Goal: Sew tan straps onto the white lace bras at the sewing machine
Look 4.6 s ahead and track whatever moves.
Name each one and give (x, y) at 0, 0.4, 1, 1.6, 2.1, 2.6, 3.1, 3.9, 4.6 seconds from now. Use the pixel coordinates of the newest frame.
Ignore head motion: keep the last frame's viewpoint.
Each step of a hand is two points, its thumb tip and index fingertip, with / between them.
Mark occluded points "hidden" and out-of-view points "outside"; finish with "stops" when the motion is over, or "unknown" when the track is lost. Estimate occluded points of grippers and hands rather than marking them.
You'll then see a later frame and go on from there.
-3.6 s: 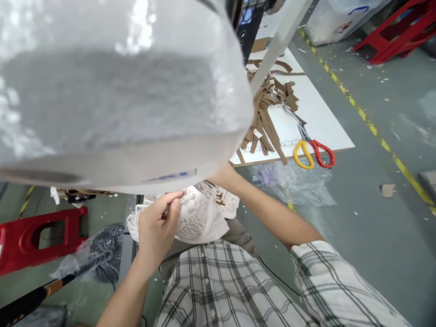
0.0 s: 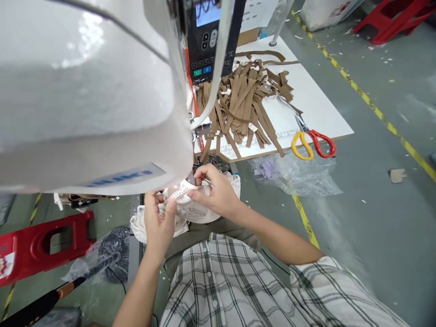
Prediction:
white lace bra with tan bow: (196, 203) (202, 210) (227, 217) (221, 214) (227, 235) (222, 196) (202, 206) hidden hidden
white lace bra with tan bow: (139, 223) (139, 223) (139, 223) (139, 223) (139, 223) (139, 223) (139, 223) (233, 227) (207, 258)
tan strap: hidden hidden (214, 207) (204, 232) (210, 193) (280, 168) hidden hidden hidden
tan strap: hidden hidden hidden hidden hidden hidden hidden (234, 132) (215, 229)
left hand: (172, 198)/(164, 187) (175, 206)/(165, 193) (198, 208)/(214, 205) (191, 242)/(192, 265) (232, 271)/(214, 220) (203, 214)/(204, 200) (140, 241)/(138, 245) (207, 211)/(211, 214) (209, 220)/(209, 237)
right hand: (187, 195)/(196, 181) (188, 191)/(195, 180) (218, 220)/(216, 222) (232, 211)/(235, 220) (229, 213)/(215, 202) (253, 184)/(255, 184) (195, 216)/(194, 213) (236, 136)/(235, 135) (224, 224)/(221, 220)

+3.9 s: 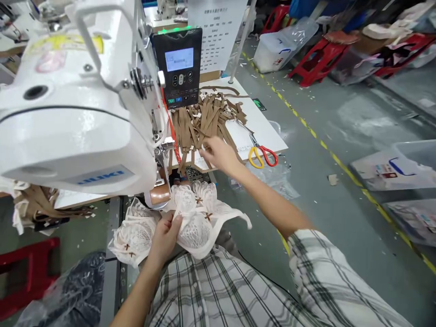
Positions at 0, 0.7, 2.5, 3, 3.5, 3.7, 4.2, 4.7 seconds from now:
white lace bra with tan bow: (201, 224) (180, 246) (169, 219) (171, 215) stops
tan strap: (202, 148) (186, 227) hidden hidden hidden hidden hidden hidden
left hand: (182, 214)/(186, 217) (180, 219)/(182, 235) (154, 203)/(161, 195) (155, 201)/(162, 194) (156, 201)/(161, 194) (155, 202)/(161, 195) (152, 205)/(158, 199) (146, 206)/(152, 200)
right hand: (203, 151)/(204, 150) (192, 220)/(190, 218) (157, 176)/(163, 176) unknown

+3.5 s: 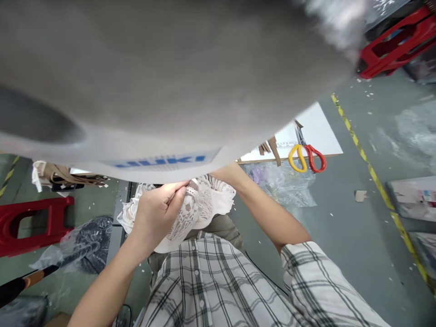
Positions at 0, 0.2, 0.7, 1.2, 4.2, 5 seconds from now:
left hand: (183, 190)/(189, 182) (182, 191)/(188, 184) (177, 194)/(183, 187) (170, 193)/(177, 187) (168, 186)/(174, 185) (172, 193)/(168, 186)

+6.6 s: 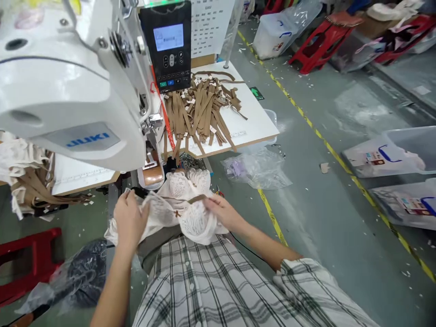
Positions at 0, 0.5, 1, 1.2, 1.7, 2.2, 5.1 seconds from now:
white lace bra with tan bow: (178, 214) (189, 206) (181, 213) (177, 211) (168, 224) (166, 220) (155, 196)
tan strap: (191, 200) (193, 189) stops
tan strap: hidden hidden (187, 125) (186, 143) (171, 187) (172, 180) hidden
left hand: (152, 200)/(144, 193) (183, 196)/(179, 204) (167, 199)/(165, 213) (161, 196)/(163, 205) (167, 204)/(164, 216) (166, 203)/(155, 216) (145, 179)/(153, 175)
right hand: (201, 201)/(201, 210) (179, 132)/(184, 138) (184, 111)/(185, 121) (182, 144)/(181, 147) (175, 196)/(170, 185) (172, 188)/(172, 190) unknown

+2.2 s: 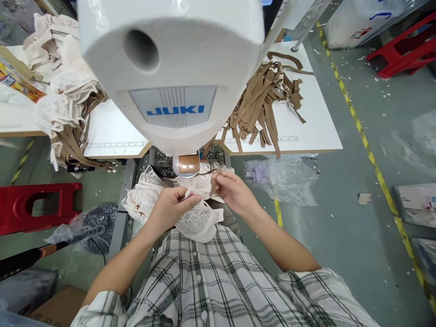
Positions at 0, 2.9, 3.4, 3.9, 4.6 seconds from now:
white lace bra with tan bow: (199, 214) (193, 186) (195, 183) (196, 182) (198, 180)
left hand: (202, 196)/(186, 207) (186, 164)/(193, 161) (184, 166)/(190, 163) (179, 168)/(185, 164) (175, 170)/(181, 164)

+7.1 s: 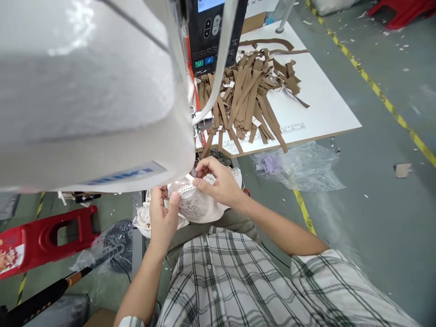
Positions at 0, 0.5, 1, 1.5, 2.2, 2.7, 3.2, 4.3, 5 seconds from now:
white lace bra with tan bow: (200, 203) (197, 204) (211, 214) (240, 242) (240, 238) (228, 197) (205, 202) hidden hidden
white lace bra with tan bow: (142, 218) (142, 218) (142, 218) (142, 218) (142, 218) (142, 218) (142, 218) (227, 219) (217, 227)
tan strap: hidden hidden hidden (209, 204) (249, 200) (266, 168) hidden hidden hidden
tan strap: hidden hidden hidden hidden hidden hidden hidden (212, 129) (223, 144)
left hand: (175, 191)/(172, 183) (171, 193)/(166, 184) (175, 204)/(172, 196) unknown
right hand: (191, 183)/(197, 173) (190, 188)/(197, 176) (195, 190)/(199, 181) (225, 227)/(217, 224) (275, 233)/(260, 212) (288, 171)/(286, 159) (209, 205)/(207, 197) (214, 108)/(219, 107) (226, 155)/(220, 157)

